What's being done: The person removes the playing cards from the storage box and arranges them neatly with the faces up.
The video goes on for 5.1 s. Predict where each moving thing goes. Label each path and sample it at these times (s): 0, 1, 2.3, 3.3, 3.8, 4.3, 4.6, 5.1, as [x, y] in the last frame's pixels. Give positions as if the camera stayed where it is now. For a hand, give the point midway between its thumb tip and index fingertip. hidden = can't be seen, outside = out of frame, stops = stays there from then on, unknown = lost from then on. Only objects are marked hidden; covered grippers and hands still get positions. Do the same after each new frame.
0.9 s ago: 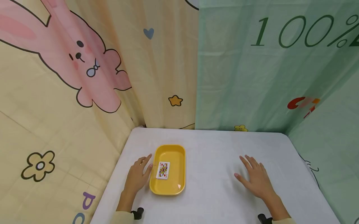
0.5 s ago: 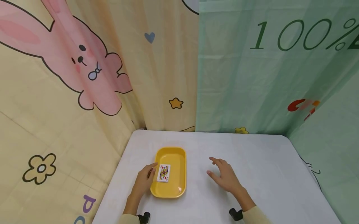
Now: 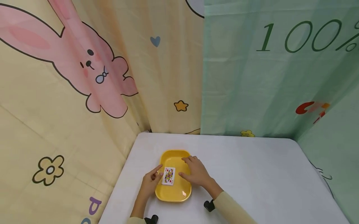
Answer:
queen of diamonds card: [169, 176] [168, 176] [201, 160] [201, 167] stops
right hand: [179, 167] [167, 179] [200, 162] [201, 168] [200, 159] [182, 161] [172, 165] [165, 174]

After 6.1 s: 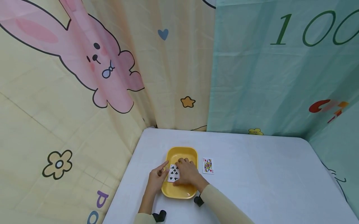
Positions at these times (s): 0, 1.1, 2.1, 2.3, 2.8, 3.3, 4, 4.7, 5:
seven of clubs card: [174, 173] [198, 157] [222, 164] [222, 165] stops
right hand: [172, 176] [197, 158] [221, 164] [222, 166] [222, 167] [217, 159] [180, 162] [173, 176] [173, 178]

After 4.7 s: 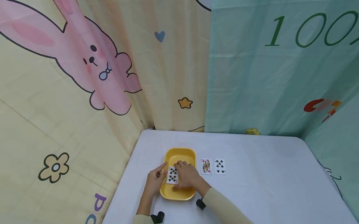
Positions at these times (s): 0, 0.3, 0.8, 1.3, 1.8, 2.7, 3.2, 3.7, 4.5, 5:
ten of clubs card: [172, 175] [172, 175] [173, 175] [175, 172] [186, 165] [217, 159] [230, 162] [234, 167] stops
right hand: [171, 177] [171, 179] [172, 178] [174, 173] [185, 166] [217, 160] [230, 163] [235, 168] [235, 167] [228, 158]

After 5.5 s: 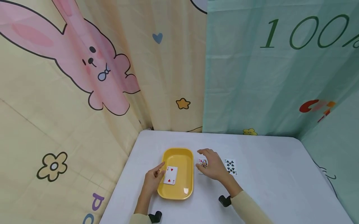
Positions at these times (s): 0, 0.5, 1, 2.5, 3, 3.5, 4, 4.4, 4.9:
two of hearts card: [171, 175] [171, 175] [171, 175] [173, 172] [187, 165] [205, 161] [226, 161] [238, 163] [244, 167]
right hand: [196, 159] [179, 165] [170, 172] [171, 173] [185, 167] [205, 163] [226, 162] [238, 165] [245, 168]

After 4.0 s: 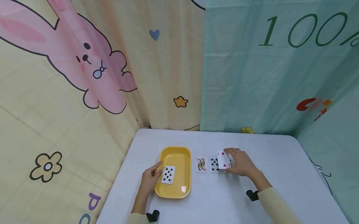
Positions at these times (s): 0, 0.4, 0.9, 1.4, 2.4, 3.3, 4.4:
two of hearts card: [223, 159] [235, 162] [241, 165] stops
right hand: [224, 161] [236, 163] [242, 166] [243, 166] [240, 162] [190, 157] [168, 176]

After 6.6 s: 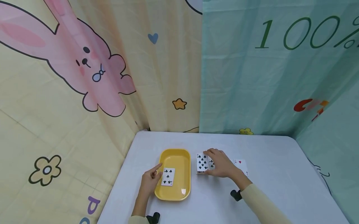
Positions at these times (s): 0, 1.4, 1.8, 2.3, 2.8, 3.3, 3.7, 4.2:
eight of spades card: [203, 162] [251, 161] [255, 165] stops
right hand: [202, 163] [252, 163] [257, 167] [257, 168] [257, 167] [244, 160] [227, 157] [193, 160]

